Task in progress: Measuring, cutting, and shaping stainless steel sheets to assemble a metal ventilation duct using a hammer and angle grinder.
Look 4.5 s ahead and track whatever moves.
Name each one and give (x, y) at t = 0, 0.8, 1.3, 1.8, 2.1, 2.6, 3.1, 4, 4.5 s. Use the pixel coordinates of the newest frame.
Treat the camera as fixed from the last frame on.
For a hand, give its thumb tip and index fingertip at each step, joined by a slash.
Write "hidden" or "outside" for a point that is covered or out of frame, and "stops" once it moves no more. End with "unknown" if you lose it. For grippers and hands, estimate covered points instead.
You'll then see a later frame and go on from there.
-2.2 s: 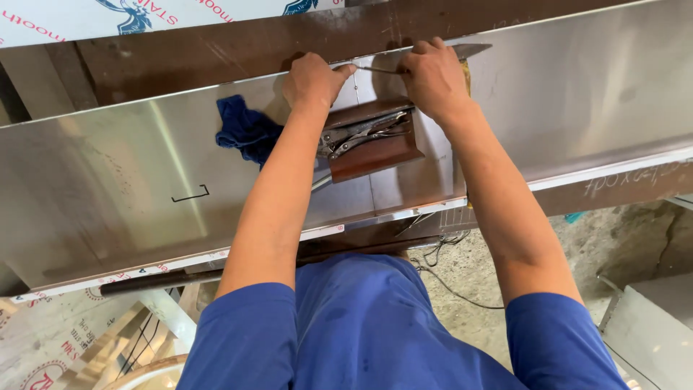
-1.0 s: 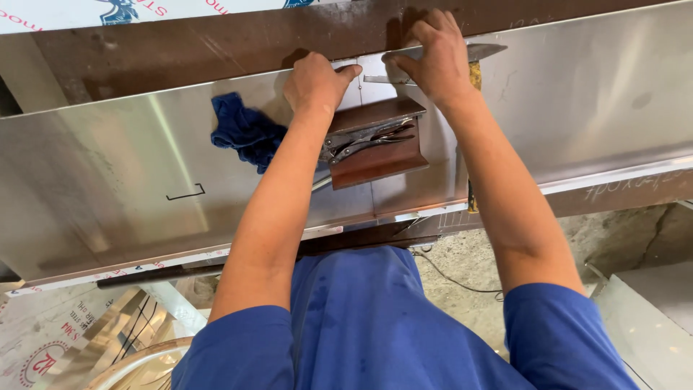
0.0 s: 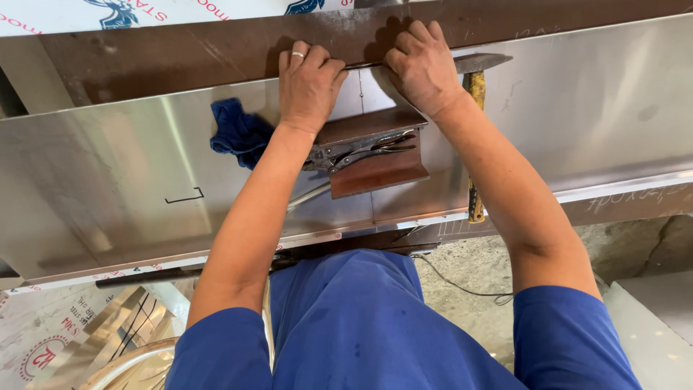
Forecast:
blue cloth: (239, 132) (239, 132) (239, 132) (239, 132) (239, 132) (239, 132) (239, 132) (269, 109) (249, 109)
silver locking pliers: (360, 149) (360, 149) (360, 149) (360, 149) (360, 149) (325, 166) (327, 150) (324, 160) (336, 164)
left hand: (345, 75)/(341, 63) (342, 72)/(336, 70) (342, 75)/(335, 78) (341, 70)/(335, 69) (338, 78)/(332, 78) (221, 195)/(214, 180) (206, 194)/(199, 198) (286, 112)/(278, 114) (334, 94)/(326, 79)
right hand: (392, 63)/(396, 64) (393, 68)/(397, 62) (420, 92)/(430, 84) (329, 251)/(328, 241) (366, 180)/(364, 163) (366, 163)/(361, 157) (366, 163)/(369, 149) (353, 174)/(354, 152) (363, 182)/(369, 157)

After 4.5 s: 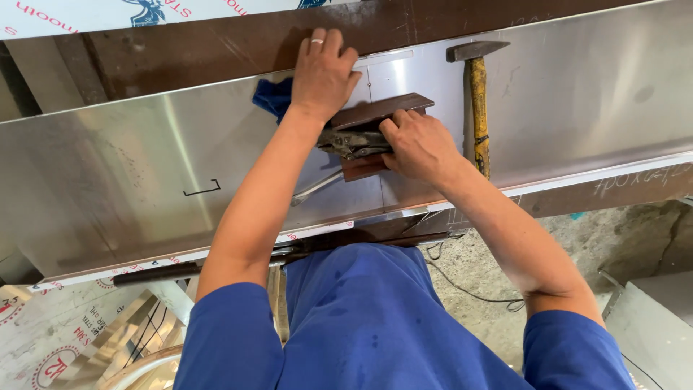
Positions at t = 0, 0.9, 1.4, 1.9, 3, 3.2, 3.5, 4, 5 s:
silver locking pliers: (360, 142) (375, 136) (375, 136) (375, 136) (375, 136) (375, 136) (375, 136) (375, 136) (357, 159)
left hand: (357, 75)/(349, 60) (361, 58)/(355, 52) (358, 57)/(354, 56) (356, 61)/(352, 59) (352, 56)/(346, 52) stops
right hand: (388, 158)/(393, 132) (396, 53)/(404, 37) (418, 66)/(428, 57) (399, 52)/(401, 42) (401, 48)/(409, 42) (400, 50)/(409, 46) (401, 50)/(407, 42) (402, 105)/(420, 95) (384, 165)/(385, 146)

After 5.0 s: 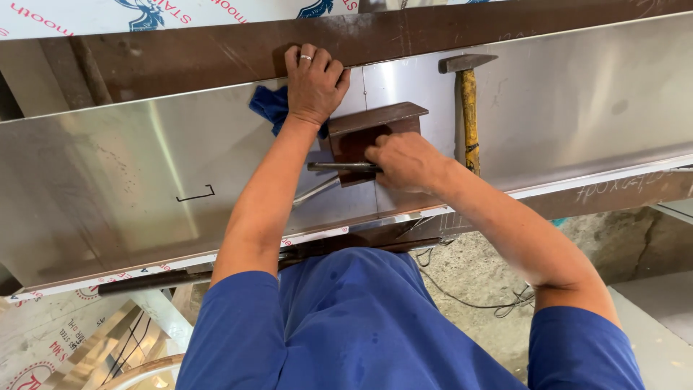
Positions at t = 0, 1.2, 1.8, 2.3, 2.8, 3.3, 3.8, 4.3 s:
silver locking pliers: (355, 167) (322, 97) (313, 69) (317, 54) (313, 50) (311, 52) (306, 48) (302, 29)
left hand: (346, 70)/(334, 70) (330, 91)/(334, 68) (275, 55)/(277, 37) (295, 34)/(298, 21) (303, 33)/(304, 21) (302, 29)/(304, 22) (309, 30)/(317, 21) (358, 46)/outside
right hand: (382, 172)/(382, 153) (312, 119)/(291, 96) (327, 63)/(318, 47) (341, 44)/(331, 31) (341, 40)/(333, 30) (337, 39)/(330, 31) (343, 34)/(337, 37) (331, 24)/(324, 23)

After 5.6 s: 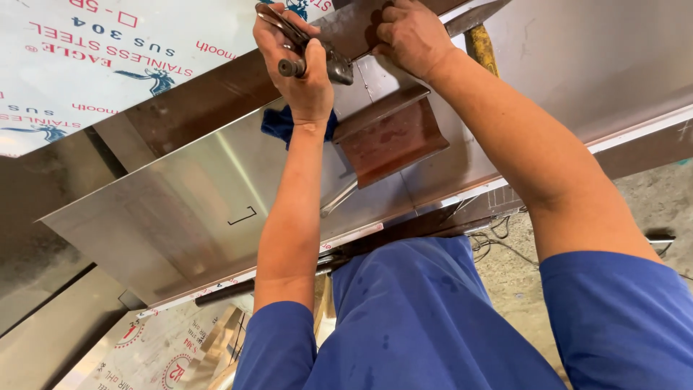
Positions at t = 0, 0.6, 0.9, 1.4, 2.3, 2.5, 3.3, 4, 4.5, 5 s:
silver locking pliers: (309, 50) (307, 48) (310, 51) (313, 34) (316, 26) (316, 26) hidden hidden (285, 55) (262, 22)
black locking pliers: hidden hidden hidden hidden hidden hidden (327, 237) (381, 260) (482, 160) (508, 52)
left hand: (313, 42)/(280, 1) (306, 33)/(283, 11) (304, 25)/(285, 6) outside/(297, 3) (143, 76)/(135, 96) (166, 245)/(167, 253) (308, 277)/(304, 273) (317, 300)/(315, 297) (285, 84)/(239, 70) outside/(258, 2)
right hand: (376, 51)/(386, 40) (373, 55)/(386, 48) (375, 50)/(386, 43) (377, 37)/(390, 32) (372, 33)/(377, 22) (368, 24)/(368, 14) (403, 169)/(404, 170) (383, 276)/(323, 281) (586, 197)/(462, 84) (584, 30)/outside

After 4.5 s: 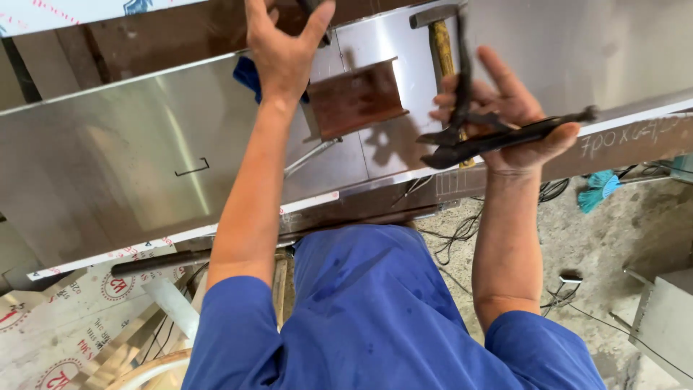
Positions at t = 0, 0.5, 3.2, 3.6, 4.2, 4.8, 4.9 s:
silver locking pliers: (314, 19) (295, 2) hidden (313, 19) stops
black locking pliers: (482, 130) (506, 26) outside stops
rusty steel I-beam block: (355, 100) (355, 100) (355, 100) (359, 98) (364, 109) (376, 89) (376, 90)
yellow-handled hammer: (443, 60) (443, 60) (443, 60) (443, 60) (443, 60) (456, 65) (456, 72)
left hand: (327, 23)/(286, 2) outside unknown
right hand: (581, 135)/(481, 52) (578, 21)/outside (410, 47)/(414, 38) (392, 76)/(403, 61) (394, 89)/(400, 66) (450, 74)/(466, 62) (455, 85)/(471, 75)

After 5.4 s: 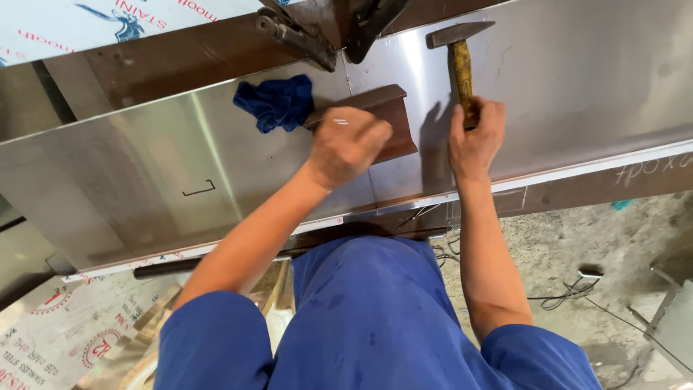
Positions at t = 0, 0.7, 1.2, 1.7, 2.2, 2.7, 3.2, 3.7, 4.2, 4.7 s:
rusty steel I-beam block: (374, 124) (348, 134) (346, 130) (353, 131) (349, 129) (339, 135) (328, 150) (354, 154) (354, 144) (354, 144)
yellow-handled hammer: (463, 85) (456, 99) (456, 99) (456, 99) (456, 99) (456, 99) (456, 99) (460, 96) (460, 99) (453, 122)
flat steel chisel bar: (297, 185) (297, 185) (297, 185) (297, 185) hidden hidden hidden hidden (305, 180) (293, 203)
left hand: (386, 141)/(388, 131) (290, 110)/(317, 80) (299, 89)/(328, 58) (305, 109)/(296, 101) (308, 116)/(300, 132) (291, 117)/(289, 126) (284, 138)/(285, 145) (310, 152)/(308, 151) (299, 169)/(295, 172) (296, 209)/(296, 199)
right hand: (454, 105)/(464, 99) (377, 112)/(377, 118) (375, 107)/(376, 119) (379, 108)/(375, 112) (380, 107)/(376, 106) (373, 123)/(376, 123) (362, 134)/(365, 130) (453, 105)/(466, 93) (443, 109)/(448, 115) (444, 124)/(454, 124)

